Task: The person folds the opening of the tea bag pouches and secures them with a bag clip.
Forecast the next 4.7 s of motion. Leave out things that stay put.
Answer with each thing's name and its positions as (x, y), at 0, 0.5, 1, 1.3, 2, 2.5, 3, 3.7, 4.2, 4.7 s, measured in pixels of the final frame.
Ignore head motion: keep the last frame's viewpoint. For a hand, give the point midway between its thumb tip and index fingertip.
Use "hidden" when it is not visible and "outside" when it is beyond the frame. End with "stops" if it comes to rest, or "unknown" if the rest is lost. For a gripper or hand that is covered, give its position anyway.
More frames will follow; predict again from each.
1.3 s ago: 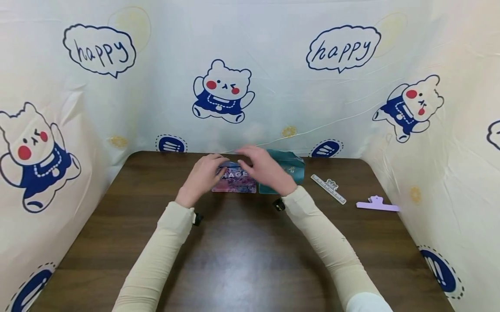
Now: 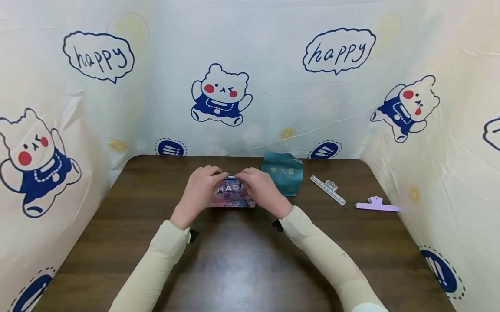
pink and blue patterned tea pouch: (230, 192) (234, 201) (235, 204) (234, 206) (235, 207) (235, 207) (235, 208) stops
left hand: (218, 179) (222, 190) (233, 192) (242, 193) (244, 194) (244, 196) (243, 197) (236, 196) (232, 195) (233, 201)
right hand: (230, 181) (237, 193) (245, 194) (245, 194) (247, 194) (247, 195) (248, 197) (251, 197) (251, 198) (249, 206)

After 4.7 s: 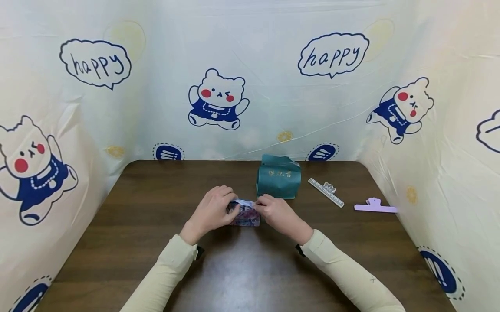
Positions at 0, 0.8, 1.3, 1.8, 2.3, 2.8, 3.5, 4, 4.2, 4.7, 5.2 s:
right hand: (248, 210) (238, 205) (238, 204) (233, 203) (233, 203) (233, 204) (234, 204) (236, 205) stops

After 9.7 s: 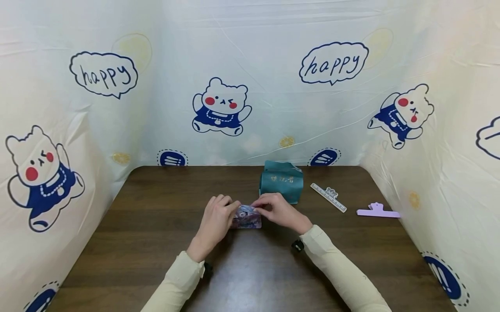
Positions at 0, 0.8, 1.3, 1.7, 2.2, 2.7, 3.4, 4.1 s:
right hand: (246, 211) (239, 208) (236, 208) (239, 208) (242, 209) (248, 210) (251, 211) (253, 211)

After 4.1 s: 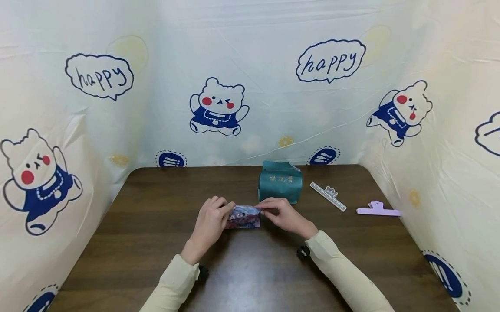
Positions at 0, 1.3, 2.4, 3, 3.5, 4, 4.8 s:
lilac plastic bag clip: (378, 211) (378, 210) hidden (340, 216) (303, 217) (280, 214) (262, 206)
right hand: (252, 211) (351, 199) unknown

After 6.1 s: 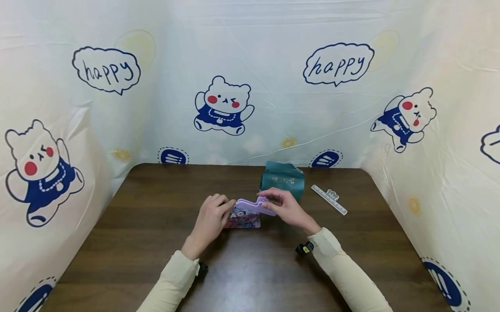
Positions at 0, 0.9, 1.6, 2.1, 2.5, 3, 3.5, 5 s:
lilac plastic bag clip: (257, 206) (260, 205) (264, 206) (262, 206) (258, 207) (256, 205) (251, 205) (241, 203)
left hand: (228, 205) (228, 205) (228, 206) (229, 205) (228, 204) (226, 204) (225, 203) (217, 202)
right hand: (253, 201) (258, 202) (260, 204) (259, 204) (255, 204) (253, 203) (248, 200) (239, 199)

